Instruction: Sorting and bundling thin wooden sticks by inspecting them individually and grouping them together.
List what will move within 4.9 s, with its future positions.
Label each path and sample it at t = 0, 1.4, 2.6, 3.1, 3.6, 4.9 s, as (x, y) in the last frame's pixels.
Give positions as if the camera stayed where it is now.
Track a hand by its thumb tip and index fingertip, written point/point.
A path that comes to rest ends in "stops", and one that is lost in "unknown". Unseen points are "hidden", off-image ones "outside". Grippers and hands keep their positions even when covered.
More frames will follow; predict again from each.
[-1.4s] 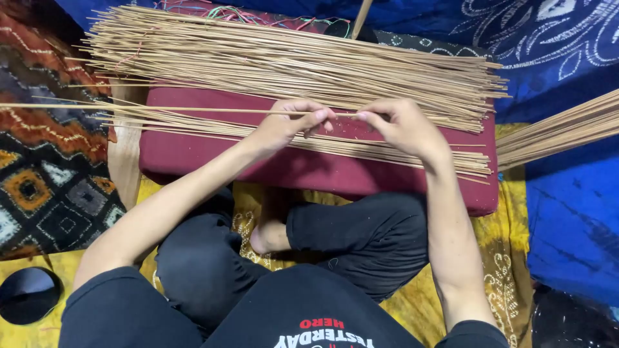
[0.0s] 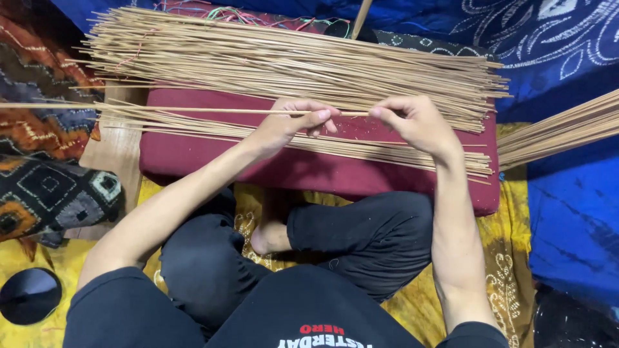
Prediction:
single thin wooden stick: (189, 109) (174, 114) (212, 122) (246, 115) (291, 135) (318, 123)
left hand: (327, 113)/(336, 109) (329, 106)/(337, 96) (311, 135)/(315, 137) (291, 122)/(300, 130) (312, 138)/(318, 146) (299, 127)/(303, 135)
right hand: (379, 114)/(369, 118) (380, 100)/(376, 119) (352, 131)/(346, 140) (361, 127)/(350, 129) (346, 140)/(339, 149) (369, 133)/(353, 135)

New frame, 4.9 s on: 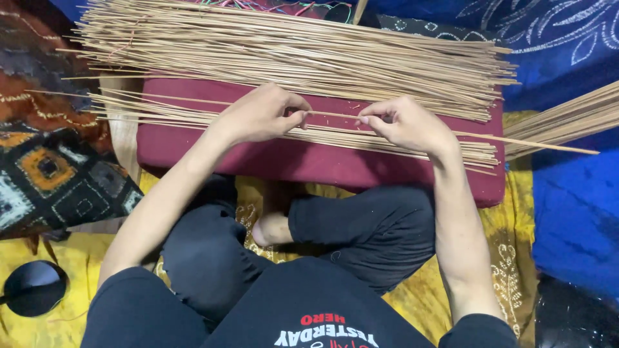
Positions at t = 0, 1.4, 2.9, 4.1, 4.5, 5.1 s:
single thin wooden stick: (319, 113) (320, 110) (399, 135) (428, 142) (431, 137) (423, 129)
left hand: (299, 117)/(304, 125) (304, 114)/(309, 120) (313, 123)/(316, 131) (309, 112)/(303, 119) (301, 108)/(301, 108) (289, 115)/(295, 120)
right hand: (371, 122)/(355, 125) (376, 120)/(361, 121) (358, 129)/(345, 133) (362, 128)/(350, 134) (359, 125)/(346, 120) (365, 128)/(352, 123)

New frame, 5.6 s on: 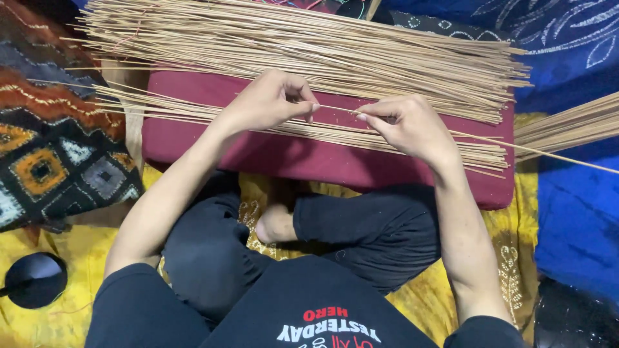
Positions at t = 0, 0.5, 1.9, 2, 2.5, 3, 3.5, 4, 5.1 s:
single thin wooden stick: (435, 129) (435, 128) (441, 142) (445, 149) (454, 155) (458, 156) (462, 157) (444, 136) (392, 115)
left hand: (310, 110)/(313, 117) (312, 110)/(311, 114) (293, 107)/(308, 114) (293, 112)/(313, 119) (306, 119)/(314, 128) (315, 123)/(318, 134) (317, 120)/(320, 131) (265, 77)/(274, 77) (315, 95)/(324, 91)
right hand: (370, 120)/(358, 115) (367, 119)/(357, 116) (364, 123)/(350, 119) (355, 129)/(343, 128) (350, 127)/(340, 136) (344, 130)/(335, 139) (341, 127)/(339, 145) (364, 112)/(358, 127) (351, 111)/(340, 109)

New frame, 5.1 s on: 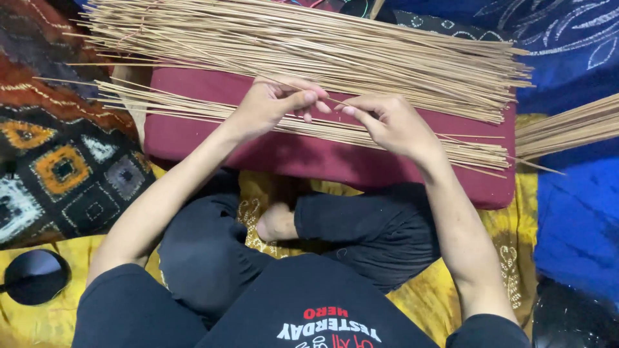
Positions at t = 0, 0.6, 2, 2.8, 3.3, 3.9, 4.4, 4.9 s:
single thin wooden stick: (392, 118) (316, 83) (239, 96) (197, 95) (184, 86) (202, 86) (207, 93) (215, 112)
left hand: (316, 97)/(325, 93) (299, 72)/(312, 69) (339, 113)/(349, 109) (340, 114)/(350, 111) (333, 105)/(342, 104) (336, 121)/(355, 100) (320, 110)/(326, 106) (318, 126)/(321, 124)
right hand: (352, 114)/(340, 111) (372, 102)/(359, 102) (360, 118)/(349, 124) (373, 118)/(358, 120) (411, 90)/(399, 99) (392, 117)/(378, 116) (390, 121)/(382, 118) (358, 136)/(351, 128)

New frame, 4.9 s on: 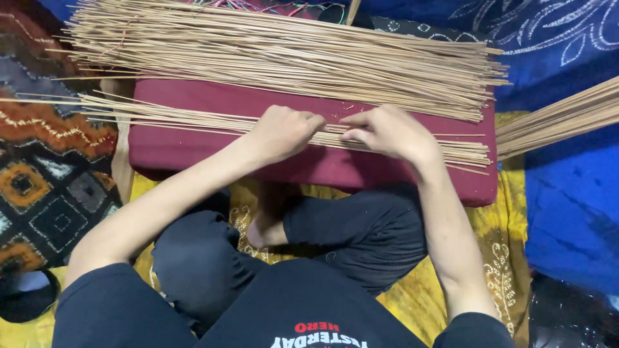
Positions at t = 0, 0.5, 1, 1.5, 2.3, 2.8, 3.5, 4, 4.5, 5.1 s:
single thin wooden stick: (208, 115) (232, 118) hidden hidden hidden hidden hidden hidden hidden hidden
small bundle of thin wooden sticks: (290, 131) (290, 131) (292, 129) (290, 132) (316, 116) (338, 119) (313, 128) (293, 125) (323, 123) (308, 123)
left hand: (311, 127)/(315, 125) (319, 127)/(323, 124) (302, 122)/(306, 118) (300, 140)/(302, 122) (317, 127)/(307, 118) (340, 133)/(323, 118) (344, 145)/(327, 126) (358, 143)/(343, 117) (374, 140)/(358, 120) (378, 139)/(360, 121)
right hand: (352, 136)/(344, 128) (344, 124)/(341, 128) (364, 130)/(360, 131) (370, 155)/(369, 128) (385, 122)/(396, 114) (431, 122)/(443, 107) (520, 120)/(481, 85) (513, 134)/(478, 94) (526, 140)/(528, 99) (493, 137)/(469, 99)

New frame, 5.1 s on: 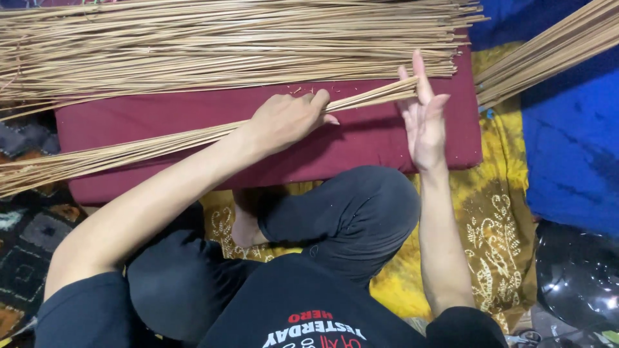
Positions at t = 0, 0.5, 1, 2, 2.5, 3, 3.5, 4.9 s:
small bundle of thin wooden sticks: (208, 134) (197, 136) (197, 135) (197, 137) (213, 130) (222, 129) (241, 123) (260, 127)
left hand: (335, 119)/(312, 104) (337, 120)/(316, 104) (335, 118)/(326, 108) (349, 130)/(338, 120) (339, 126)/(330, 128) (330, 117)/(323, 123) (314, 124)/(303, 118) (346, 124)/(326, 124)
right hand: (450, 98)/(422, 57) (467, 96)/(457, 51) (426, 103)/(427, 59) (370, 116)/(375, 118) (366, 120)/(367, 117) (352, 115)/(353, 112) (341, 113)/(346, 111) (360, 96)/(366, 108)

